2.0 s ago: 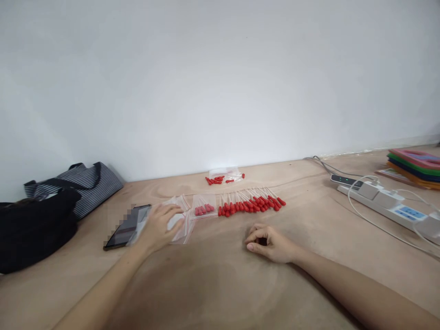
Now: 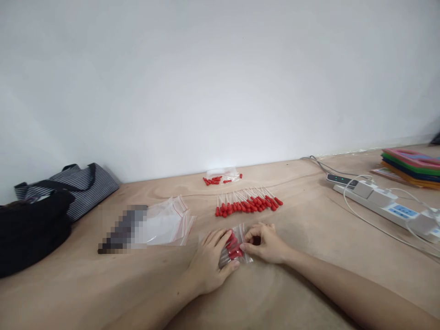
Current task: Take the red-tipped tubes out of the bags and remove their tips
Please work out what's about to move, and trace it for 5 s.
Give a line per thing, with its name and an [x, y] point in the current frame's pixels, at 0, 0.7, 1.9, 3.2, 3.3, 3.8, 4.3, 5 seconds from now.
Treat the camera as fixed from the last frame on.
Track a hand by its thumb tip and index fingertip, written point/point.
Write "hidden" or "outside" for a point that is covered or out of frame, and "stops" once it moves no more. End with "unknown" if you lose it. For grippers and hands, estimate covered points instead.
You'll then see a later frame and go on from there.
pair of red-tipped tubes: hidden hidden hidden hidden hidden hidden [238, 245] [254, 226]
small bunch of red-tipped tubes: [230, 248] [233, 246] [231, 249] [231, 243] [230, 244] [231, 245] [231, 241] [227, 240]
left hand: [236, 264]/[234, 233] [236, 233]/[248, 234] [235, 234]/[238, 245] [224, 259]/[233, 237] [224, 258]/[232, 237] stops
right hand: [240, 247]/[249, 251] [239, 242]/[251, 250] [247, 236]/[247, 245] [243, 248]/[238, 243] [243, 250]/[236, 243] [240, 249]/[242, 244] [240, 250]/[243, 247] [259, 223]/[257, 220]

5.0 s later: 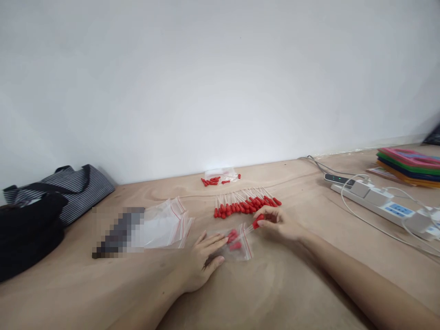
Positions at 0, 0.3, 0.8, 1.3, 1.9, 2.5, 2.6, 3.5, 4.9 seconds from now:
pair of red-tipped tubes: [253, 226] [266, 194] [215, 224] [203, 221] [204, 223] [207, 221] [209, 222] [213, 206] [212, 210]
left hand: [222, 257]/[231, 238] [220, 252]/[224, 233] [214, 212]/[217, 216] [208, 205]/[206, 207] [210, 231]/[205, 221] [199, 220]/[198, 216] [205, 220]/[203, 219] [209, 196]/[206, 193] [220, 260]/[227, 241]
right hand: [258, 224]/[256, 221] [273, 192]/[272, 189] [219, 233]/[212, 229] [254, 226]/[250, 229] [253, 237]/[256, 242] [253, 236]/[258, 243] [253, 237]/[257, 243] [253, 236]/[255, 242] [237, 253]/[234, 244]

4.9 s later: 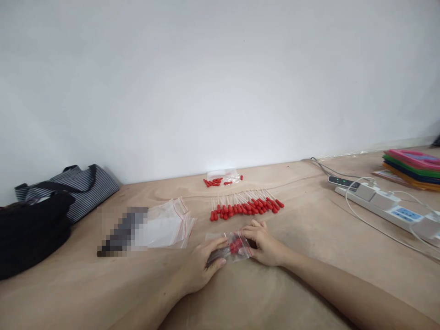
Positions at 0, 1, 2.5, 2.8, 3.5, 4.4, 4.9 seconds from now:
clear zip bag with red seal: [227, 248] [225, 248] [223, 251] [223, 251] [223, 251] [185, 214] [170, 223]
small bunch of red-tipped tubes: [230, 248] [266, 221] [214, 211] stops
left hand: [222, 261]/[229, 242] [220, 260]/[226, 241] [221, 200]/[218, 201] [215, 201]/[212, 203] [220, 204]/[215, 200] [176, 216]/[172, 210] [190, 227]/[184, 215]
right hand: [239, 254]/[236, 245] [273, 223]/[271, 220] [247, 237]/[247, 242] [247, 238]/[247, 244] [246, 239]/[247, 245] [246, 243]/[244, 233] [246, 243]/[245, 238]

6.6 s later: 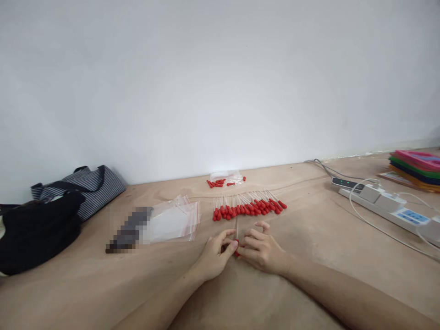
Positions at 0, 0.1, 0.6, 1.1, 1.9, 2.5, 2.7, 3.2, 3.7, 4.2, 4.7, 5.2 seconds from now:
clear glass dropper tube: [237, 231] [236, 226] [234, 232] [236, 232] [238, 234] [238, 230] [239, 228] [242, 221] [235, 224] stops
red rubber tip: [236, 253] [235, 251] [225, 238] [229, 235] [231, 239] [231, 239] [230, 239] [212, 228] [206, 226] stops
red rubber tip: hidden hidden hidden hidden hidden hidden hidden hidden hidden [228, 216] [236, 237] [238, 227]
left hand: [235, 242]/[237, 233] [236, 246]/[236, 233] [232, 238]/[235, 235] [231, 236]/[233, 234] [231, 239]/[235, 240] [229, 239]/[235, 241] [227, 238]/[233, 241] [216, 228]/[216, 226] [215, 220]/[211, 221] [228, 211]/[231, 211] [225, 241]/[233, 243] [228, 247]/[227, 238]
right hand: [240, 252]/[233, 255] [238, 257]/[233, 260] [240, 238]/[232, 231] [237, 235]/[233, 233] [239, 238]/[239, 240] [241, 239]/[240, 243] [243, 238]/[242, 242] [245, 227]/[242, 229] [234, 233]/[232, 235] [247, 228]/[244, 232] [241, 236]/[235, 233] [246, 229]/[245, 233]

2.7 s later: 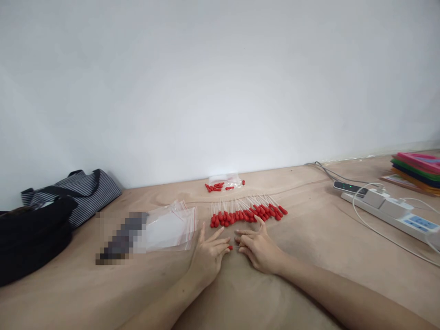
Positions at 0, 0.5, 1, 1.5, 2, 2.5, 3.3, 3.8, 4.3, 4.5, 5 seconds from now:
clear glass dropper tube: [237, 241] [241, 233] [233, 236] [233, 240] stops
red rubber tip: [230, 247] [211, 236] [204, 234] stops
clear glass dropper tube: hidden hidden hidden hidden [245, 243] [251, 238] [241, 241] [240, 245] [236, 241] [237, 237] [236, 237]
red rubber tip: hidden hidden hidden [229, 222] [237, 248] [238, 236] [232, 246] [232, 248] [227, 246] [223, 242] [223, 240]
left hand: [226, 246]/[232, 249] [215, 235]/[215, 233] [214, 227]/[210, 227] [227, 217]/[231, 217] [223, 251]/[232, 253] [228, 257]/[226, 247] [235, 249]/[236, 238] [229, 247]/[230, 250] [223, 244]/[225, 249] [220, 241]/[222, 242] [214, 242]/[223, 238]
right hand: [243, 247]/[242, 251] [245, 234]/[242, 237] [234, 241]/[231, 243] [248, 236]/[244, 240] [241, 245]/[235, 241] [247, 237]/[245, 241] [241, 241]/[237, 242] [241, 245]/[234, 246] [248, 243]/[231, 240] [250, 242]/[236, 231] [238, 241]/[236, 246]

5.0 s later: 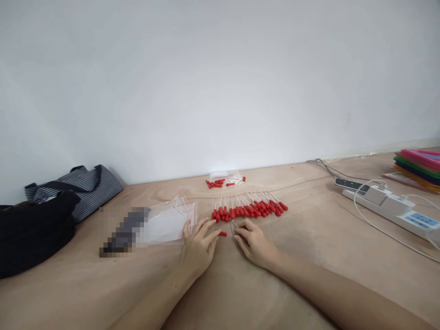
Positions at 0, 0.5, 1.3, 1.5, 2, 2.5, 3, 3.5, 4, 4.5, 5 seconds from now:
clear glass dropper tube: hidden hidden [238, 231] [242, 239] [240, 239] [241, 241] [240, 233] [239, 233] [237, 237] [237, 237] hidden
red rubber tip: hidden hidden [227, 237] [231, 242] [233, 240] [234, 243] [225, 239] [217, 234] [215, 236] [215, 236] hidden
red-tipped glass tube: hidden hidden hidden hidden hidden hidden hidden [214, 214] [216, 217] [218, 219] [235, 239]
left hand: [214, 237]/[223, 233] [232, 218]/[233, 212] [221, 241]/[227, 236] [224, 244]/[231, 239] [234, 243]/[237, 239] [231, 243]/[234, 244] [222, 238]/[225, 238] [214, 232]/[215, 237] [220, 218]/[219, 217] [209, 227]/[212, 226] [231, 244]/[234, 236]
right hand: [238, 236]/[235, 240] [244, 235]/[238, 231] [244, 235]/[235, 226] [244, 236]/[236, 237] [241, 240]/[237, 239] [245, 241]/[236, 241] [249, 236]/[235, 227] [243, 232]/[238, 234] [241, 236]/[239, 237] [245, 231]/[240, 224] [240, 237]/[236, 237]

